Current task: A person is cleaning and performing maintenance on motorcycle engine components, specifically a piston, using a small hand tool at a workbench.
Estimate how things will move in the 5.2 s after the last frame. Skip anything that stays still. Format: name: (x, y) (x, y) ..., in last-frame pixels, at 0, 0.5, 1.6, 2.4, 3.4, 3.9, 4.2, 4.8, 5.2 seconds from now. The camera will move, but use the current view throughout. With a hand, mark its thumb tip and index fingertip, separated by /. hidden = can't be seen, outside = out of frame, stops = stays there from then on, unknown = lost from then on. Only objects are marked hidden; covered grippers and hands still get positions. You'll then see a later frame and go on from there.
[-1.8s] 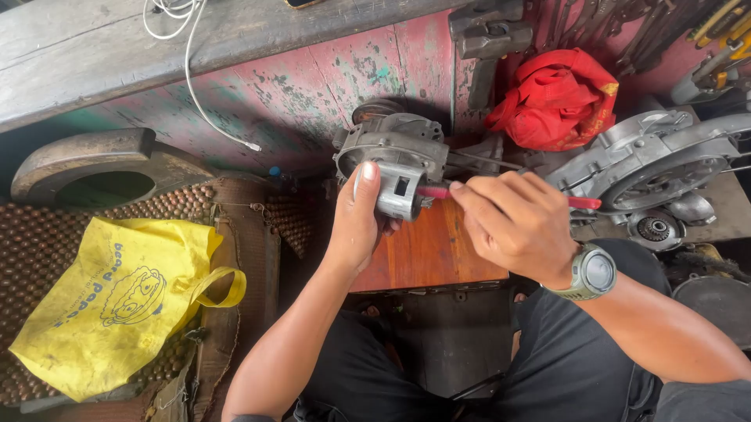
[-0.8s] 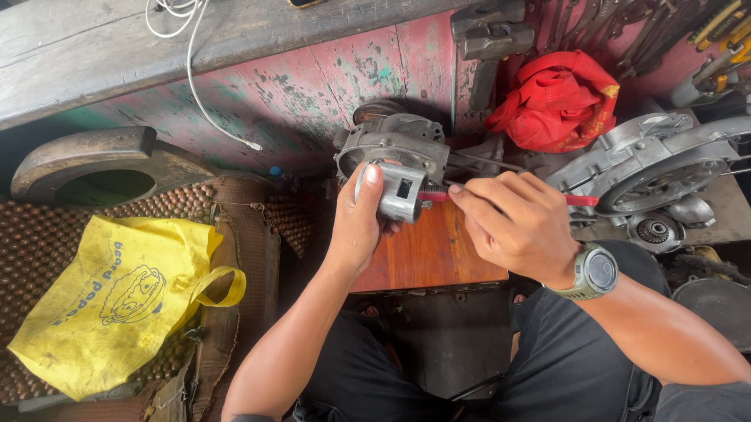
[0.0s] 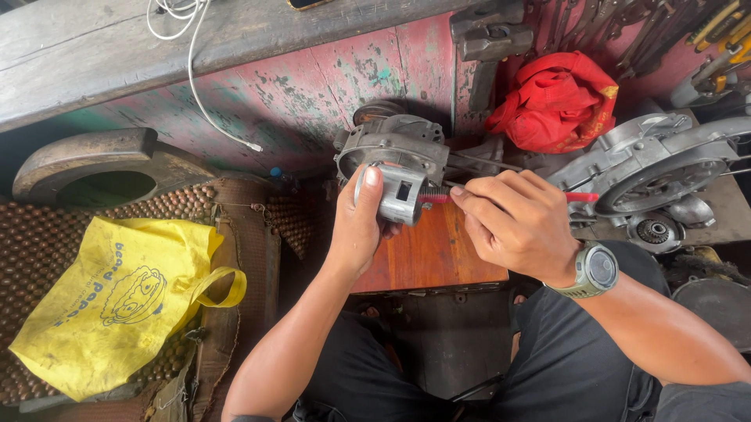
left hand: (374, 169)/(403, 171) (376, 170)/(402, 172) (376, 170)/(402, 170) (371, 170)/(400, 170) (374, 170)/(401, 171) (373, 168)/(401, 165) (371, 169)/(401, 166) (377, 182)/(397, 164) (379, 186)/(396, 163)

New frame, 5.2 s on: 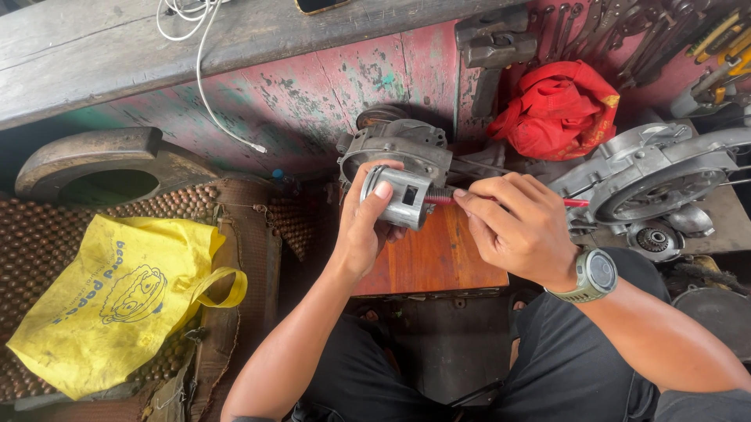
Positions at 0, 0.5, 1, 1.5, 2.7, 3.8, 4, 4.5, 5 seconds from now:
thin red hand tool: (575, 203) (574, 201) (570, 201) (572, 201) (559, 223) (555, 223) (559, 218) (559, 217) (556, 222)
right hand: (473, 193)/(464, 205) (474, 191)/(462, 201) (470, 193)/(460, 202) (470, 193)/(459, 198) (462, 204)/(455, 210) (470, 207)/(437, 194) (468, 203)/(443, 187) (466, 205)/(442, 191) (466, 209)/(438, 198)

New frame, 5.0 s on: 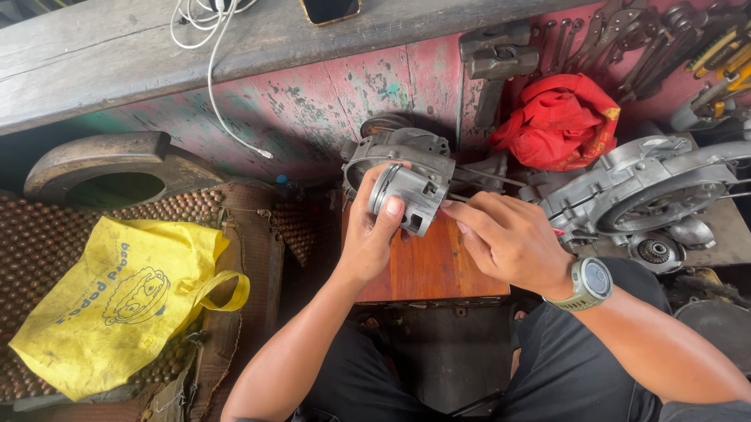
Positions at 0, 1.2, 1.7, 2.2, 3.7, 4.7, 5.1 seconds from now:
left hand: (396, 201)/(409, 165) (405, 200)/(414, 169) (405, 200)/(416, 169) (405, 198)/(417, 171) (408, 201)/(416, 173) stops

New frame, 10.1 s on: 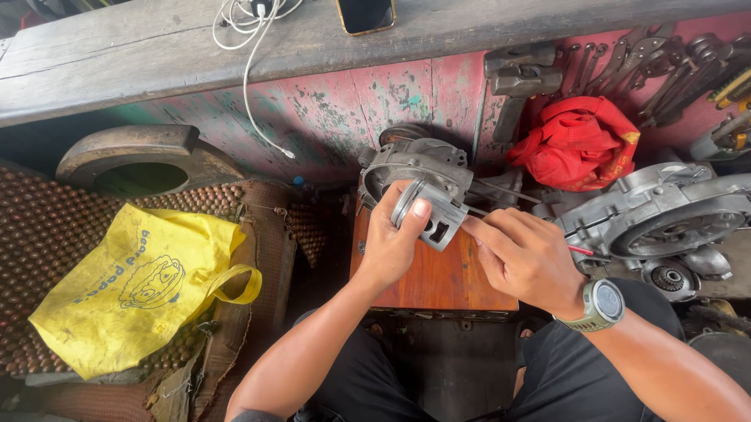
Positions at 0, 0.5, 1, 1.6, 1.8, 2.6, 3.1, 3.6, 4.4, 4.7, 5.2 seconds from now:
left hand: (422, 202)/(431, 194) (393, 182)/(430, 179) (397, 187)/(430, 177) (394, 185)/(430, 176) (403, 195)/(429, 171) (414, 197)/(430, 183) (420, 200)/(431, 190) (419, 199)/(429, 197) (426, 202)/(432, 198) stops

